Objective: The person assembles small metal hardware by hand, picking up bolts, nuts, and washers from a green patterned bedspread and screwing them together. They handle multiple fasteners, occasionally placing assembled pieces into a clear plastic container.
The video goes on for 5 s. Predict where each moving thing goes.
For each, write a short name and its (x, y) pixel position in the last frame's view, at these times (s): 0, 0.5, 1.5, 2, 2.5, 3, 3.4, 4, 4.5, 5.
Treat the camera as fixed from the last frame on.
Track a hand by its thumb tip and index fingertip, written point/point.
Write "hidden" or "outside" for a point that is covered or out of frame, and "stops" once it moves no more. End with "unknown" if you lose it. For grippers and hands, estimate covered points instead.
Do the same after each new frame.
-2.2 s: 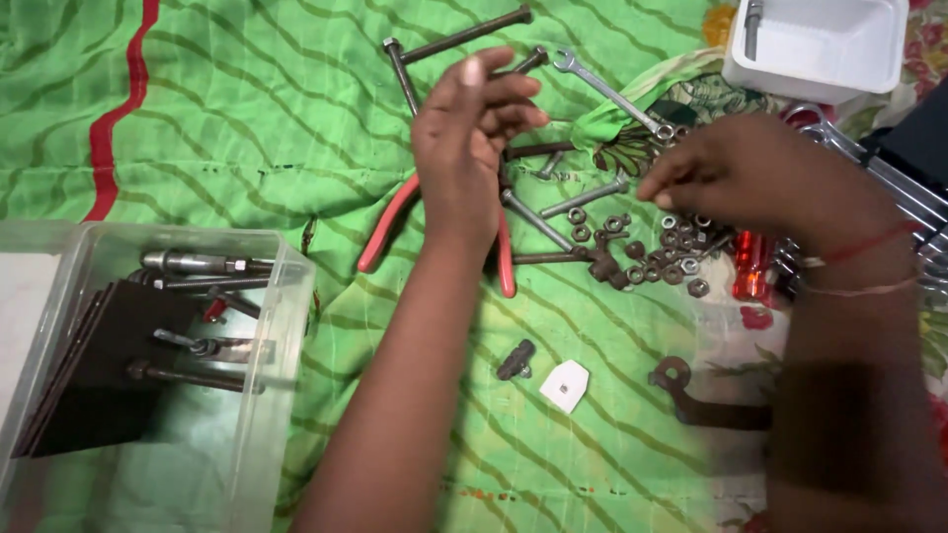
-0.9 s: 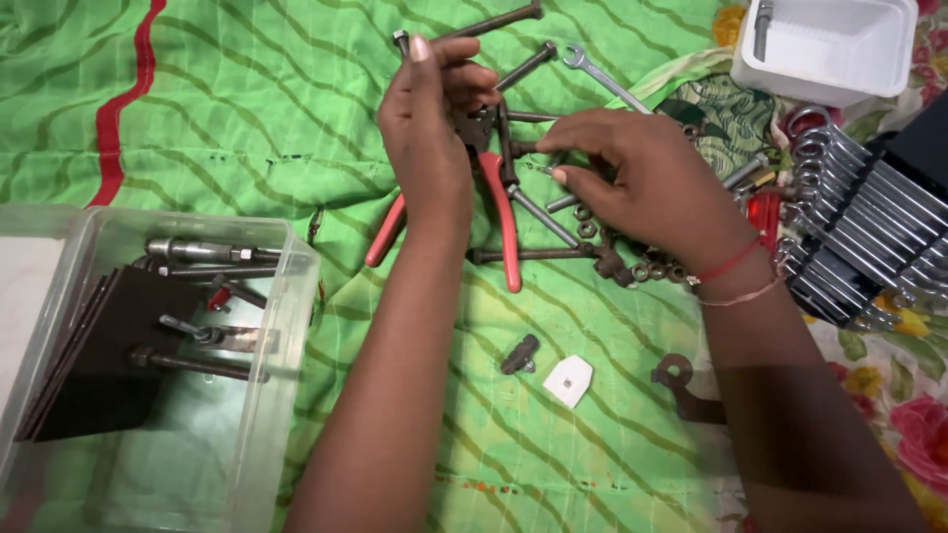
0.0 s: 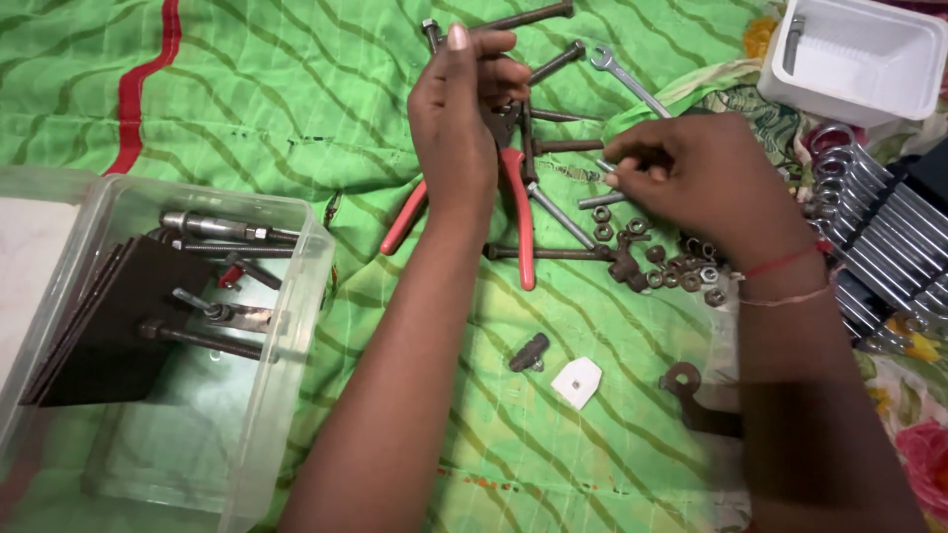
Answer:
short silver bolt: (607, 167) hidden hidden hidden hidden hidden hidden (574, 82) stops
medium silver hex bolt: (780, 187) (780, 187) (741, 201) (767, 217) (756, 226) (753, 186) (778, 120) (774, 98) (770, 80) (669, 127)
left hand: (454, 36)/(507, 45) (454, 32)/(511, 40) (569, 57)/(576, 66) (565, 53)/(576, 63) (568, 58)/(577, 64) (566, 56)/(577, 66) (570, 58)/(578, 67) (541, 40)/(557, 49) (534, 48)/(550, 56) (451, 29)/(479, 35)
right hand: (615, 177)/(612, 149) (717, 69)/(697, 58) (756, 187)/(756, 164) (791, 148)/(788, 161) (750, 218)/(769, 182) (771, 169)/(744, 135) (769, 143)/(771, 74) (839, 42)/(857, 49) (761, 78)/(787, 72) (841, 44)/(815, 66)

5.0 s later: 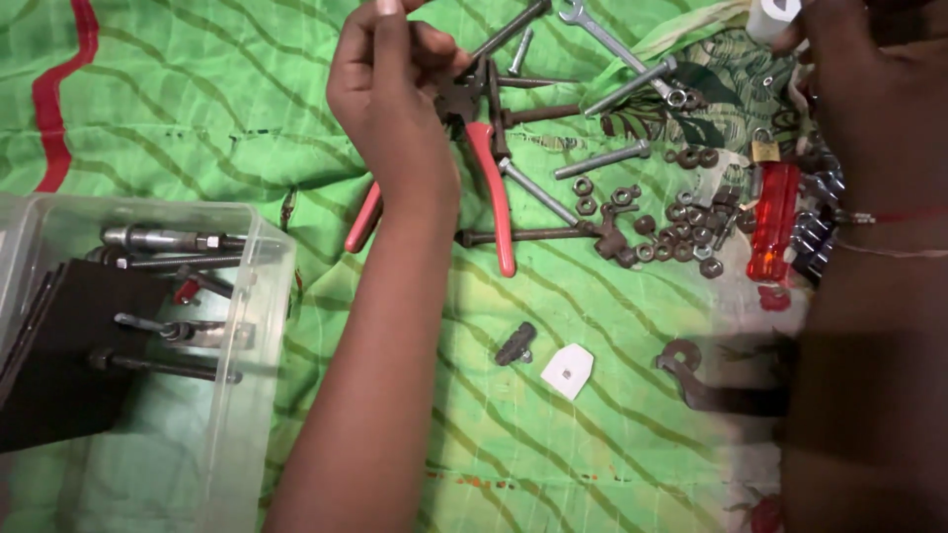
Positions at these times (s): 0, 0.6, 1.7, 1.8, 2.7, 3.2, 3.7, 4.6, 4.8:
rusty brown bolt: (541, 114) (541, 114) (568, 120) (568, 121) (541, 82) (568, 82) (586, 102) stops
rusty hex nut: (708, 157) (708, 157) (719, 158) (717, 164) (717, 54) (693, 72) (665, 93) stops
left hand: (384, 4)/(417, 8) (319, 24)/(395, 14) (554, 132)/(556, 97) (554, 134)/(558, 97) (600, 66)/(583, 70) (610, 71)/(598, 70) (615, 101)/(599, 93) (603, 105)/(581, 20) (609, 106)/(589, 25)
right hand: outside/(788, 16) (739, 56)/(732, 42) (734, 151)/(736, 123) (724, 169)/(729, 137) (734, 38)/(709, 31) (700, 60)/(668, 60) (622, 115)/(629, 67) (636, 111)/(638, 89) (655, 85)/(654, 138)

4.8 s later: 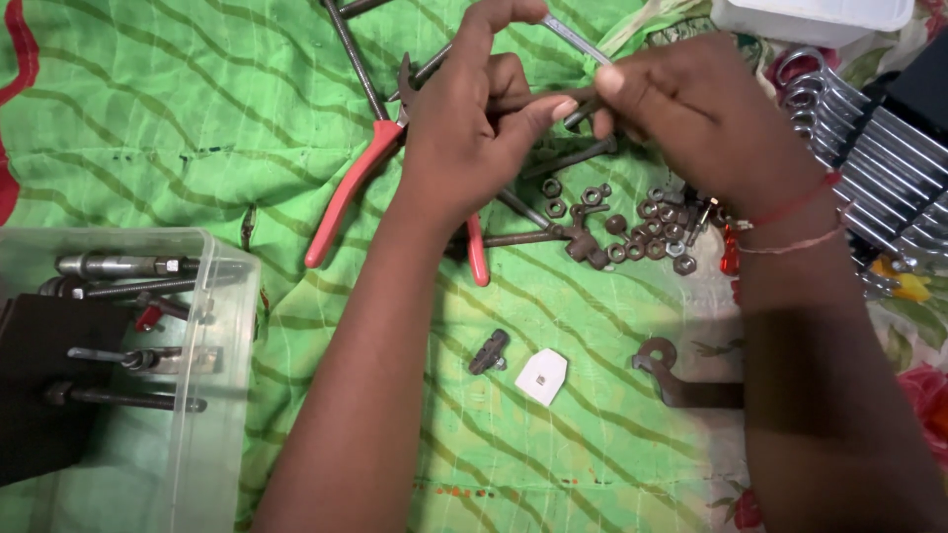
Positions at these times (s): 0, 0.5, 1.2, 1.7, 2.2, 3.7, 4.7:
rusty brown bolt: (541, 99) (558, 104) (560, 88) (606, 38) stops
long dark hex bolt: (510, 238) (510, 238) (510, 238) (510, 238) (521, 248) outside outside
rusty hex nut: (605, 88) (608, 88) (614, 68) (685, 3) hidden outside outside
left hand: (562, 105)/(534, 25) (574, 110)/(561, 67) (564, 96)/(557, 100) outside (480, 234)/(485, 218) outside outside
right hand: (603, 82)/(610, 134) (591, 103)/(585, 59) (624, 59)/(622, 51) (673, 21)/(694, 31) (702, 16)/(735, 37) outside outside

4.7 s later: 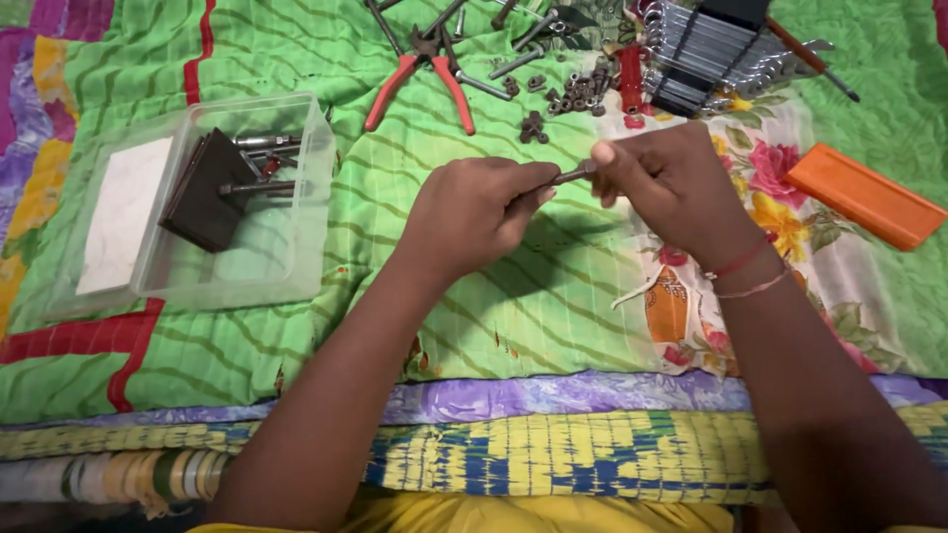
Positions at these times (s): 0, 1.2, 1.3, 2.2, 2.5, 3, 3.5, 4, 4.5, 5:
long dark hex bolt: (555, 179) (550, 175) (549, 174) (542, 187) (543, 179) (544, 187) (547, 182) (544, 186) (540, 183) (542, 210)
rusty hex nut: (590, 169) (583, 166) (583, 166) (580, 167) (579, 168) (582, 169) (585, 171) (575, 176) (561, 178) (567, 204)
left hand: (547, 191)/(553, 177) (544, 187)/(548, 173) (543, 187)/(550, 172) (543, 193)/(554, 176) (544, 188)/(553, 169) (548, 196)/(554, 182) (548, 193)/(556, 176) (544, 195)/(552, 178) (536, 197)/(543, 183) (544, 213)/(539, 180)
right hand: (587, 156)/(588, 173) (588, 174)/(590, 158) (595, 150)/(585, 178) (579, 161)/(572, 174) (573, 181)/(582, 157) (569, 153)/(588, 181) (591, 155)/(587, 178) (569, 191)/(583, 171) (561, 202)/(582, 167) (563, 184)/(579, 189)

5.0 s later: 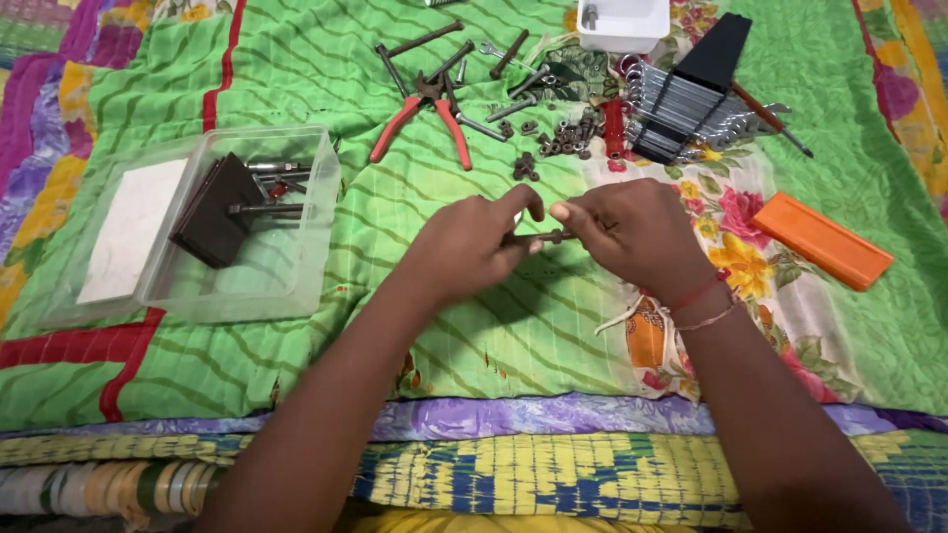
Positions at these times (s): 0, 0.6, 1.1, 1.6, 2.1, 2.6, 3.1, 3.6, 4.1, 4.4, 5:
long dark hex bolt: (533, 238) (531, 240) (536, 251) (537, 252) (536, 249) (538, 247) (536, 251) (534, 254) (531, 257) (529, 265) (532, 238)
left hand: (535, 243)/(530, 213) (532, 202)/(512, 185) (541, 217)/(513, 196) (541, 214)/(519, 196) (540, 217)/(517, 195) (540, 216)/(519, 196) (539, 212)/(519, 175) stops
right hand: (553, 218)/(566, 223) (544, 227)/(572, 237) (539, 254)/(580, 255) (535, 241)/(576, 252) (540, 250)/(554, 263) (531, 268)/(556, 260) (532, 251)/(546, 261) (528, 268)/(538, 261) (528, 262)/(538, 263) (529, 276)/(513, 264) (530, 257)/(542, 259)

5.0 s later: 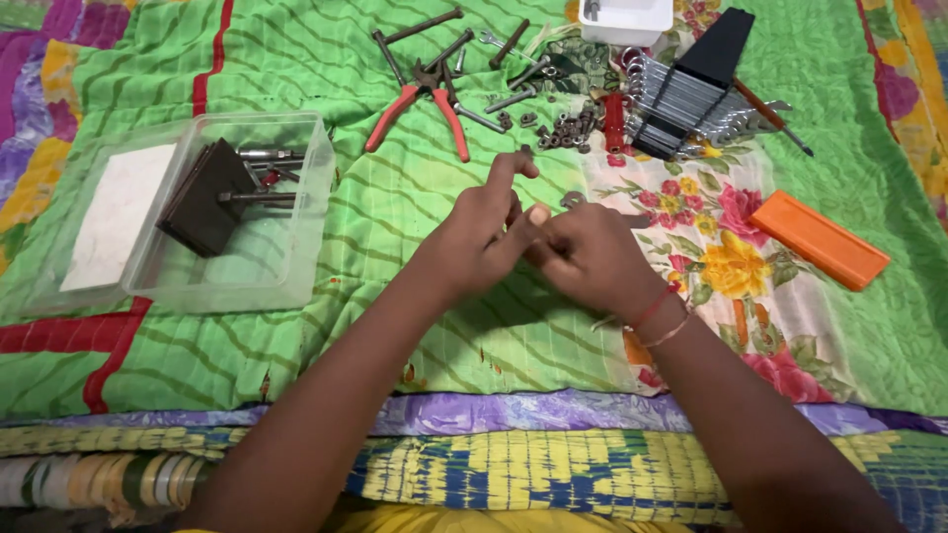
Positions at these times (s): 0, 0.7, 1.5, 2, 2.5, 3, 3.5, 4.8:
long dark hex bolt: (537, 232) (542, 197) (544, 200) (548, 202) (547, 203) (547, 202) (538, 198) (536, 212)
left hand: (547, 208)/(532, 172) (523, 189)/(506, 126) (538, 202)/(505, 125) (542, 207)/(507, 134) (543, 210)/(506, 142) (544, 203)/(505, 141) (538, 197)/(500, 138) (531, 201)/(501, 139)
right hand: (534, 251)/(545, 253) (558, 195)/(525, 208) (544, 226)/(540, 215) (537, 234)/(545, 220) (538, 236)/(552, 211) (538, 234)/(547, 210) (534, 234)/(534, 207) (529, 232)/(527, 217)

